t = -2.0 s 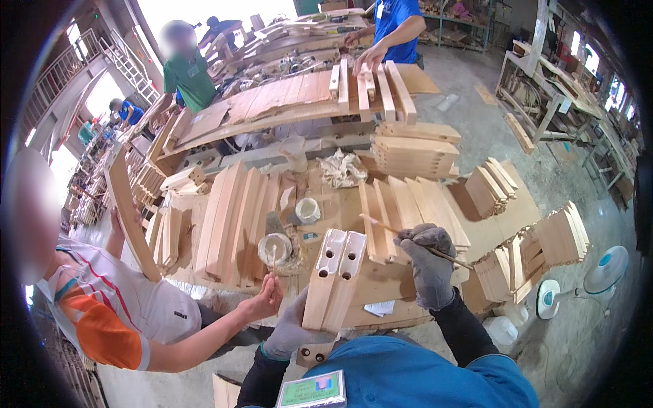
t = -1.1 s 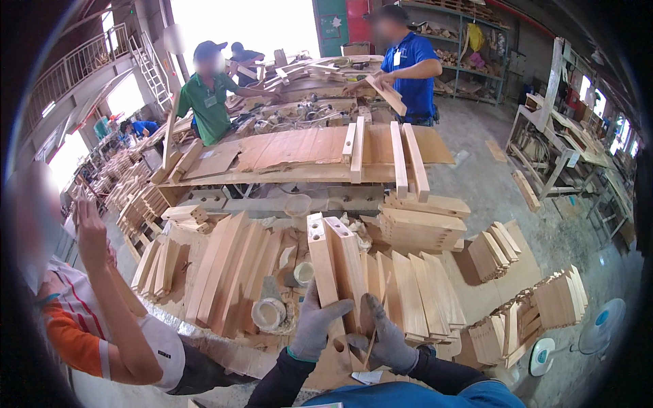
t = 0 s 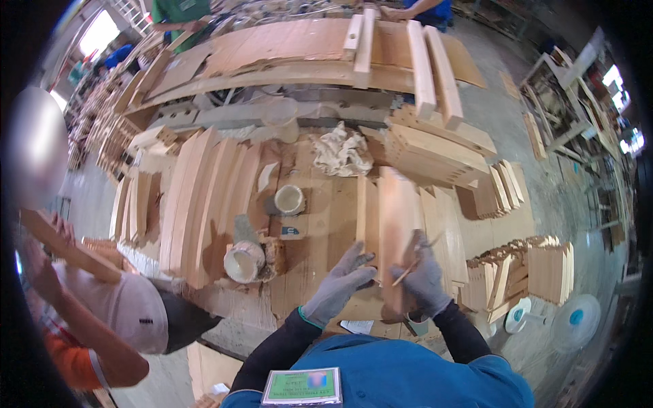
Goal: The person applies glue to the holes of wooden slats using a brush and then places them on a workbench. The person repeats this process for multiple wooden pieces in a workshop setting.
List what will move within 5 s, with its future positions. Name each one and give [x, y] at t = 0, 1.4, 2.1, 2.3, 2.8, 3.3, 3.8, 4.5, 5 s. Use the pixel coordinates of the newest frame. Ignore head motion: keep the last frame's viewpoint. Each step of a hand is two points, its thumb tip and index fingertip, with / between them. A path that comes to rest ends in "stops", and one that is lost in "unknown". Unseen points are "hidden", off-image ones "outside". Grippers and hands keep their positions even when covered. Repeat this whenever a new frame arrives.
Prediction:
thin wooden glue brush: [416, 261] [426, 321] hidden hidden hidden [367, 329] [335, 352] [276, 262] [282, 265]
pair of short drilled wooden slats: [400, 237] [430, 255] stops
pair of long drilled wooden slats: [190, 199] [179, 200] [350, 270] [350, 270] [340, 280] [329, 309] [303, 323] [233, 362] [231, 355]
left hand: [369, 271]/[361, 248] [186, 239]/[164, 222] [295, 342]/[305, 294] [341, 312]/[333, 278] [342, 338]/[340, 289] [319, 358]/[316, 303] [306, 367]/[293, 307] [244, 394]/[234, 360] [240, 389]/[231, 355]
right hand: [393, 270]/[420, 235] [407, 317]/[437, 294] [361, 292]/[361, 271] [353, 310]/[360, 286] [351, 312]/[362, 282] [325, 336]/[353, 288] [309, 353]/[323, 305] [265, 266]/[266, 263] [270, 263]/[269, 261]

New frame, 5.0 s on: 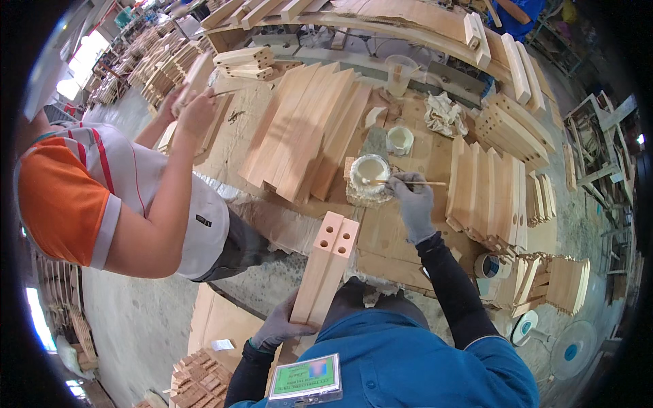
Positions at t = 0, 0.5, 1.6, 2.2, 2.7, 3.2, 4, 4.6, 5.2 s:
thin wooden glue brush: [410, 183] [412, 180] [503, 244] [546, 206] [550, 200] [550, 195] [504, 231] [403, 176] [408, 180]
pair of long drilled wooden slats: [320, 284] [322, 254] [414, 260] [424, 267] [426, 269] [426, 268] [403, 270] [306, 260] [299, 249]
left hand: [317, 332]/[307, 289] [318, 309]/[309, 261] [389, 319]/[392, 259] [404, 323]/[404, 263] [404, 326]/[405, 266] [402, 324]/[406, 266] [381, 333]/[380, 272] [312, 313]/[297, 270] [303, 301]/[290, 258]
right hand: [398, 179]/[397, 177] [418, 177]/[413, 175] [494, 249]/[509, 246] [526, 221]/[529, 219] [533, 216]/[537, 211] [534, 213]/[539, 212] [498, 229]/[503, 225] [393, 181]/[395, 177] [413, 177]/[408, 176]

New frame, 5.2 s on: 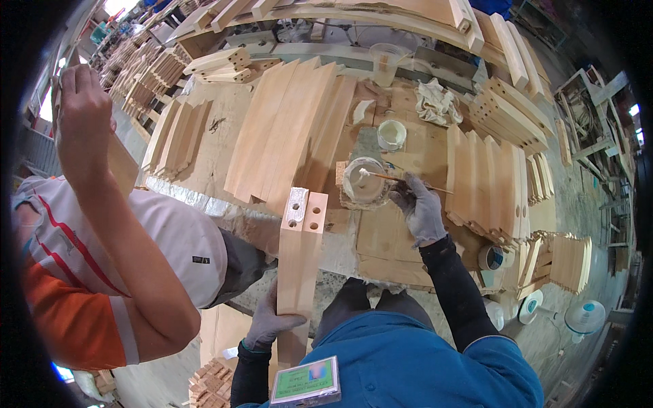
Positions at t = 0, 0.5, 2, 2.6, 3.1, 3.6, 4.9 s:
thin wooden glue brush: [406, 182] [442, 198] [580, 214] [574, 211] [580, 251] [562, 258] hidden
pair of long drilled wooden slats: [298, 265] [340, 252] [430, 274] [430, 270] [440, 268] [451, 281] [475, 199]
left hand: [308, 319]/[290, 275] [334, 317]/[321, 261] [409, 338]/[402, 274] [409, 337]/[401, 273] [415, 335]/[413, 272] [428, 339]/[426, 278] [473, 249]/[452, 186]
right hand: [412, 179]/[406, 177] [452, 188]/[449, 193] [566, 227]/[562, 225] [561, 235]/[560, 226] [575, 254]/[576, 252] [564, 260]/[568, 258] [467, 291]/[489, 245]

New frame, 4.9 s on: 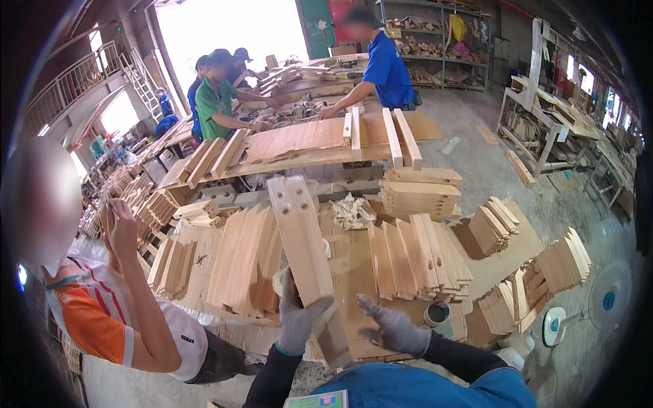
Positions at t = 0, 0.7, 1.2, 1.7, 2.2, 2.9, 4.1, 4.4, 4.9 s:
thin wooden glue brush: hidden hidden [386, 136] [354, 132] [358, 130] hidden [385, 143] [398, 164] [421, 203]
pair of long drilled wooden slats: [308, 267] [368, 145] [376, 136] [374, 135] [374, 135] [373, 135] [368, 136] stops
left hand: [331, 300]/[304, 266] [342, 252]/[324, 231] [326, 289]/[315, 282] [325, 289]/[313, 280] [325, 288]/[313, 281] [334, 298]/[321, 288] [341, 298]/[326, 289] [348, 303]/[332, 295] [355, 320]/[339, 305]
right hand: [363, 336]/[368, 298] [371, 164]/[384, 149] [368, 144]/[381, 136] [341, 143]/[348, 132] [344, 147]/[350, 132] [356, 159]/[356, 148] [375, 160]/[378, 148] [383, 162]/[387, 152] [430, 250]/[448, 226]

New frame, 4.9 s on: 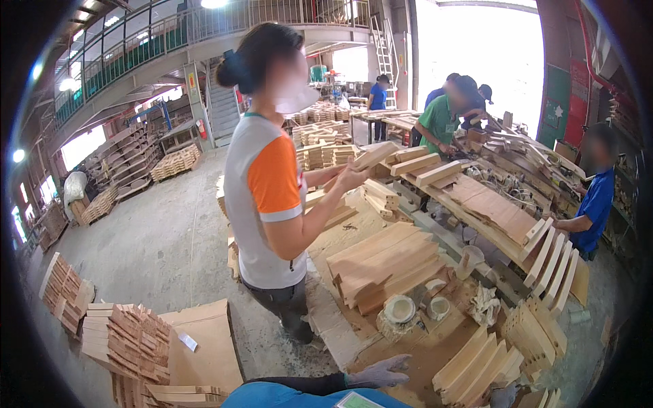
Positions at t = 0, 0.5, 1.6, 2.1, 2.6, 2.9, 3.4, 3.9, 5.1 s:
thin wooden glue brush: [527, 343] [504, 387] [504, 388] [504, 389] [503, 390] [503, 390] [504, 387] [502, 387] [498, 386]
left hand: [407, 377]/[410, 357] [390, 384]/[394, 363] unknown
right hand: [494, 383]/[521, 378] [480, 386]/[504, 381] [480, 387]/[505, 383] [480, 387]/[506, 382] [481, 387]/[506, 382] [481, 388]/[506, 383] [481, 386]/[508, 382] [477, 385]/[502, 381] [478, 382]/[503, 379]

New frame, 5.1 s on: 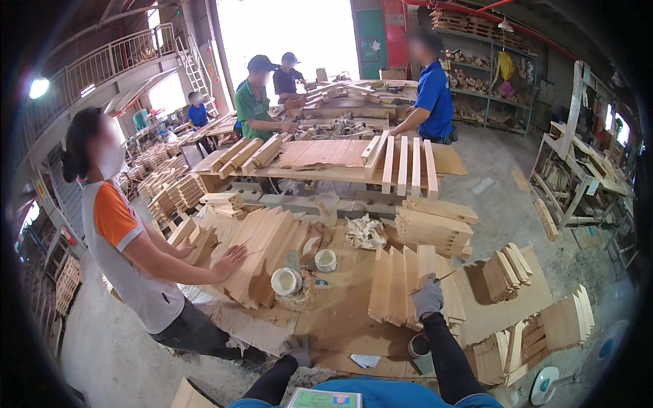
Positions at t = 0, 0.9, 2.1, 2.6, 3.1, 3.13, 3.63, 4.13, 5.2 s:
right hand: [415, 291]/[436, 274] [413, 291]/[434, 274] [413, 290]/[434, 274] [413, 291]/[434, 273] [412, 291]/[434, 273] [412, 291]/[434, 273] [414, 291]/[436, 274] [417, 291]/[437, 273] [413, 304]/[419, 284]

